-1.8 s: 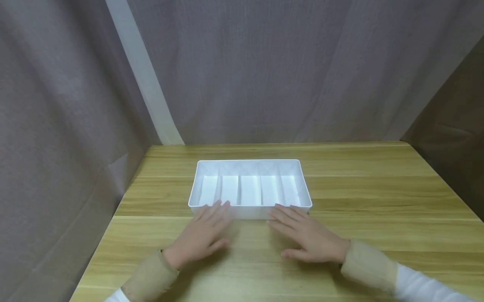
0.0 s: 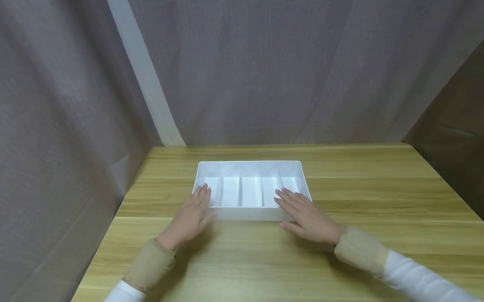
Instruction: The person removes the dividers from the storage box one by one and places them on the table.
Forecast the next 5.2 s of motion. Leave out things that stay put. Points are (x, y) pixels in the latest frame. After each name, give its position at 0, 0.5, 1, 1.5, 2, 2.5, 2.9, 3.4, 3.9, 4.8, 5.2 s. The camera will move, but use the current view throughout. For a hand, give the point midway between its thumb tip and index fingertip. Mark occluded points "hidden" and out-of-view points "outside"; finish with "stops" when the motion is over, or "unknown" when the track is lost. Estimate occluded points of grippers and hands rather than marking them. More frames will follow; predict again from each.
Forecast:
left hand: (222, 200) (218, 192) (212, 187) (209, 181) stops
right hand: (285, 210) (286, 204) (286, 196) (285, 193) (288, 188) (290, 183) (290, 182) (290, 181) (290, 180) (294, 190) (294, 189)

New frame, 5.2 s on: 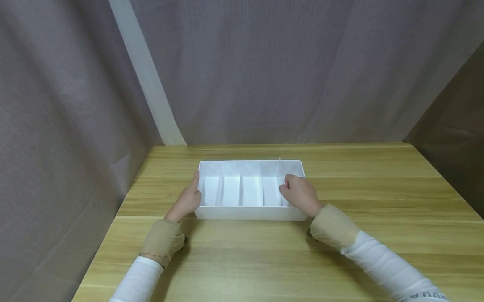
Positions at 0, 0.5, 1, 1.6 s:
white plastic divider: (284, 183) (283, 180) (284, 177) (285, 173)
right hand: (294, 188) (295, 186) (296, 181) (300, 177)

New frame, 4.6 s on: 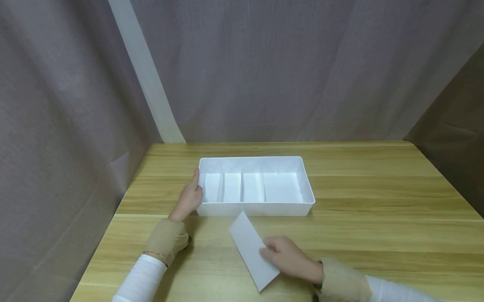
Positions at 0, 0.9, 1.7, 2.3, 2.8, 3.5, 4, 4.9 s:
right hand: (268, 253) (271, 258) (273, 265) (278, 270) (278, 253) (279, 213) (279, 194) (276, 183)

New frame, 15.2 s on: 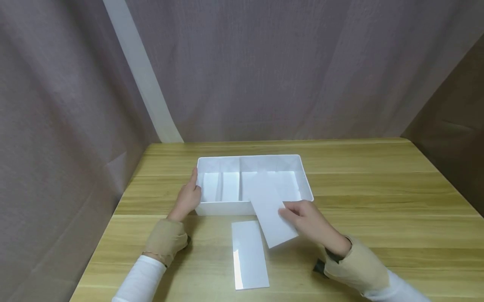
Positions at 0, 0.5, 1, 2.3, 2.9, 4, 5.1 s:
white plastic divider: (272, 211) (274, 219) (273, 225) (284, 239) (287, 242) (284, 247) (284, 251)
right hand: (292, 216) (291, 223) (288, 227) (304, 242) (304, 246) (302, 253) (307, 262)

